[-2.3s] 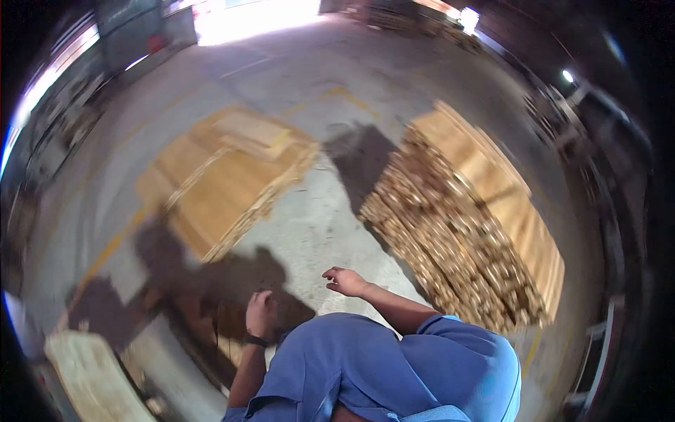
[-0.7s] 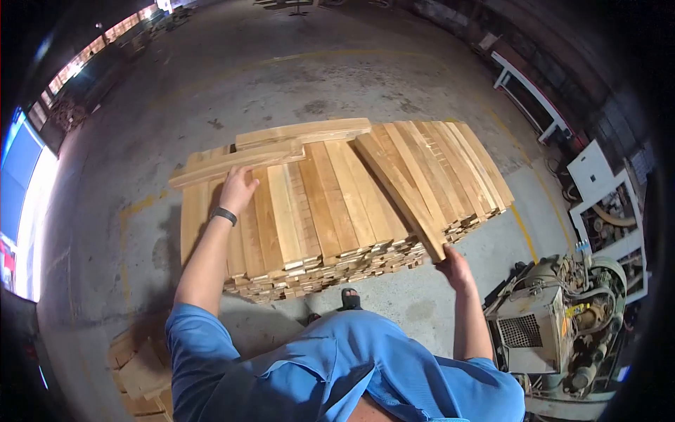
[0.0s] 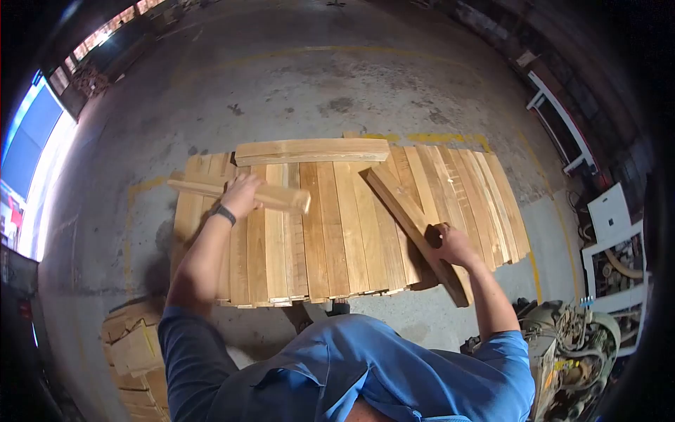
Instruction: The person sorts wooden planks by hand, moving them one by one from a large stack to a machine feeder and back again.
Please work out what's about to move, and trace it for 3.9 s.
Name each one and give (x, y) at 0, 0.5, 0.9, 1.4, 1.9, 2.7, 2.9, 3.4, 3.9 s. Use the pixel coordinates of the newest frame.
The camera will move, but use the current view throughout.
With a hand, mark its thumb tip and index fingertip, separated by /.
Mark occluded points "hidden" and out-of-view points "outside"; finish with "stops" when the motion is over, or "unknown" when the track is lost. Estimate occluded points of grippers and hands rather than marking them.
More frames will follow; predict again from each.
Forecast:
light wooden plank: (241, 193) (224, 246) (220, 254) (224, 280) (238, 286) (296, 311) (291, 317) (283, 352) outside
light wooden plank: (311, 151) (305, 152) (293, 155) (254, 246) (260, 259) (284, 278) (287, 281) (286, 295) (266, 398)
light wooden plank: (419, 232) (407, 226) (407, 226) (407, 226) (433, 235) (420, 238) (364, 248) (319, 311) outside
left hand: (258, 205)/(263, 185) (237, 289)/(238, 265) (264, 305)/(245, 299) (273, 325)/(274, 312) (284, 323)/(274, 310) (327, 337)/(320, 325) (324, 337)/(317, 324) (313, 350)/(312, 336) outside
right hand: (432, 250)/(437, 229) (373, 159)/(371, 137) (357, 158)/(358, 140) (289, 297)/(305, 271) (435, 265)/(451, 241) (443, 267)/(423, 272) (396, 286)/(381, 277) (353, 342)/(336, 323) outside/(326, 420)

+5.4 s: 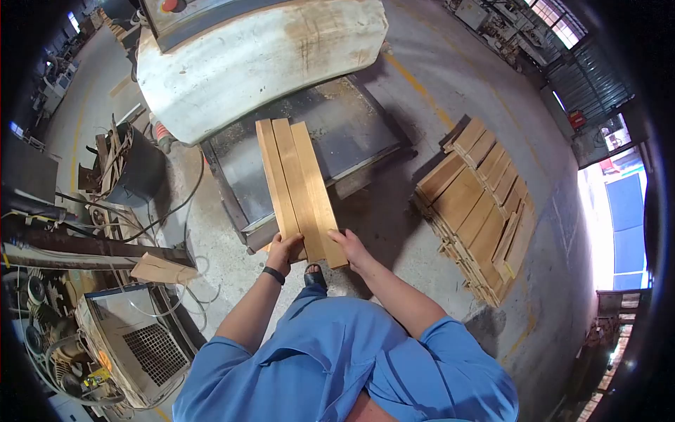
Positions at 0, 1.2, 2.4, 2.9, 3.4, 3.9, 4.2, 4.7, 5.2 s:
light wooden plank: (276, 185) (275, 176) (285, 183) (286, 173) (263, 132) (260, 127) (262, 119) (269, 119) (269, 119)
light wooden plank: (297, 190) (297, 179) (318, 163) (320, 153) (290, 120) (285, 116) (289, 110) stops
light wooden plank: (319, 192) (312, 126) (295, 107) (295, 107) (295, 107) hidden hidden hidden hidden
left hand: (301, 236)/(294, 230) (307, 227)/(289, 229) (318, 221)/(304, 226) (325, 244)/(316, 213) (284, 168)/(276, 144) (277, 153)/(269, 130) (287, 143)/(270, 124) (381, 197)/(374, 188) (404, 198)/(406, 186)
right hand: (330, 230)/(331, 233) (340, 147)/(333, 133) (341, 195)/(343, 200) (363, 216)/(349, 194) (310, 152)/(299, 133) (299, 141)/(290, 120) (324, 151)/(318, 129) (422, 266)/(424, 264) (408, 270)/(412, 267)

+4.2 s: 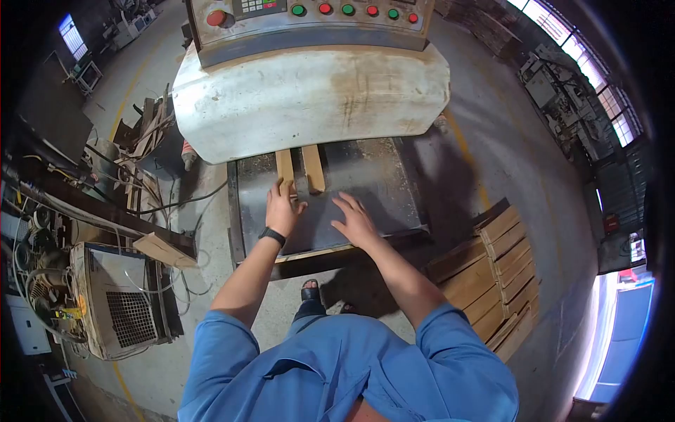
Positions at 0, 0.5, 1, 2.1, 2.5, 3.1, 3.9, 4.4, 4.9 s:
left hand: (301, 203)/(290, 179) (374, 287)/(372, 274) (393, 299)/(401, 286) outside outside outside outside stops
right hand: (334, 223)/(336, 200) (399, 348)/(402, 345) (383, 348)/(388, 346) outside outside outside outside outside outside

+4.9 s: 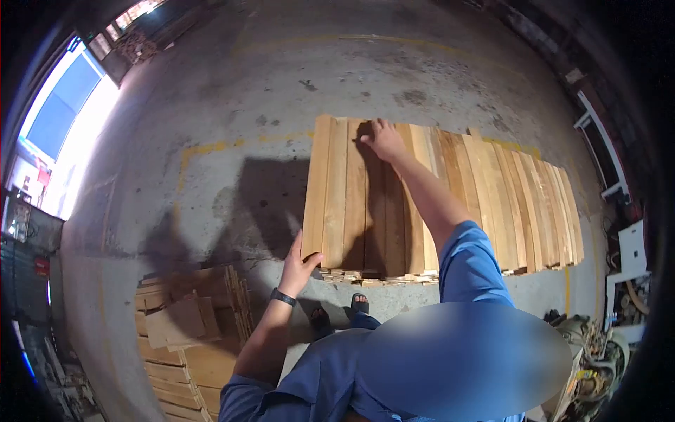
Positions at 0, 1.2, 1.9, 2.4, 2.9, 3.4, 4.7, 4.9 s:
reddish-brown wooden plank: (393, 206) (393, 206) (393, 206) (393, 206) (413, 245) (416, 241) (467, 235) (457, 226)
golden wooden plank: (413, 206) (413, 206) (413, 206) (413, 206) (433, 240) (434, 234) (495, 226) (479, 221)
pale wooden plank: (428, 216) (428, 216) (428, 216) (428, 216) (452, 233) (452, 229) (521, 223) (497, 219)
greyish-brown wooden plank: (446, 212) (446, 212) (446, 212) (446, 212) (467, 226) (465, 226) (543, 222) (511, 218)
bunch of brown wooden planks: (459, 179) (459, 179) (459, 179) (469, 224) (494, 214) (513, 227) stops
left hand: (321, 256)/(301, 229) (321, 276)/(301, 244) (320, 273)/(305, 254) (321, 271)/(305, 250) (319, 272)/(304, 251) (321, 273)/(302, 250) (484, 290)/(481, 262) (468, 263)/(438, 234)
right hand: (363, 137)/(375, 118) (351, 135)/(365, 129) (475, 270)/(497, 272) (475, 284)/(475, 280) (515, 273)/(526, 276) (470, 288)/(469, 286) (522, 322)/(539, 310) (529, 307)/(549, 314)

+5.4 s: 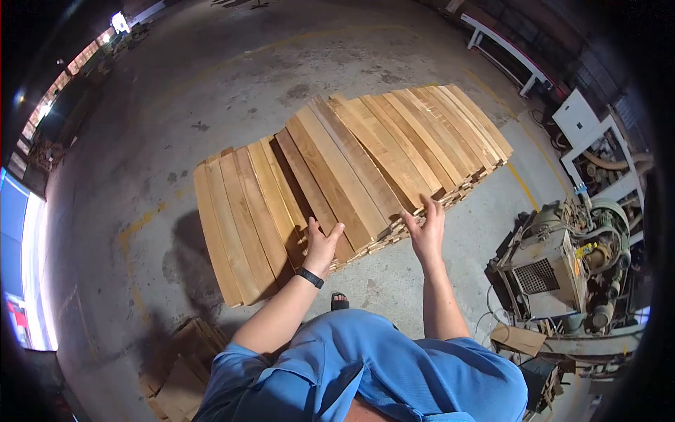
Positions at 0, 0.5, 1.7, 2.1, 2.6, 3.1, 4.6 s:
reddish-brown wooden plank: (314, 195) (306, 203) (321, 321) (306, 383) outside outside outside
golden wooden plank: (329, 185) (323, 194) (347, 311) (316, 364) outside outside outside
pale wooden plank: (346, 174) (342, 185) (373, 323) (338, 367) outside outside outside
greyish-brown wooden plank: (362, 164) (360, 173) (397, 309) (349, 345) outside outside outside
left hand: (340, 225)/(310, 220) (341, 248)/(327, 246) (346, 374)/(342, 344) (361, 409)/(343, 389) outside outside outside
right hand: (402, 215)/(426, 194) (384, 232)/(397, 218) (430, 341)/(408, 321) (415, 340)/(384, 326) outside outside outside

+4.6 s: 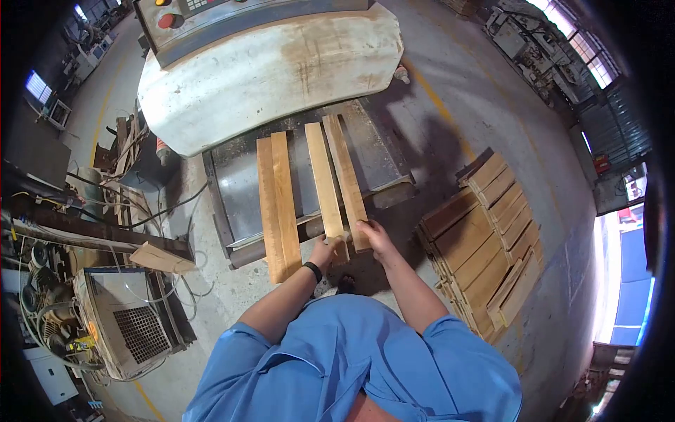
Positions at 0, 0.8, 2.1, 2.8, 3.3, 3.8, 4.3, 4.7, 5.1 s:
reddish-brown wooden plank: (269, 209) (269, 209) (271, 205) (280, 209) (278, 206) (271, 210) (273, 207) (274, 202) (268, 178)
golden wooden plank: (286, 204) (286, 204) (287, 200) (297, 202) (304, 203) (299, 186) (300, 196) (299, 194) (287, 171)
pale wooden plank: (325, 185) (323, 184) (283, 122) (293, 126) (293, 126) (293, 126) hidden hidden hidden
greyish-brown wooden plank: (346, 181) (355, 168) (296, 112) (308, 121) (308, 121) (308, 121) hidden hidden hidden
left hand: (340, 237)/(329, 235) (325, 230)/(320, 224) (263, 236)/(258, 230) (296, 242)/(296, 246) (297, 244)/(294, 252) (279, 248)/(281, 244) (278, 247)/(275, 241) (304, 279)/(292, 248) (296, 234)/(293, 213)
right hand: (356, 223)/(359, 220) (369, 236)/(359, 215) (317, 167)/(311, 149) (305, 243)/(307, 239) (314, 246)/(330, 232) (327, 252)/(326, 220) (320, 241)/(327, 241) (330, 264)/(319, 236) (309, 226)/(300, 203)

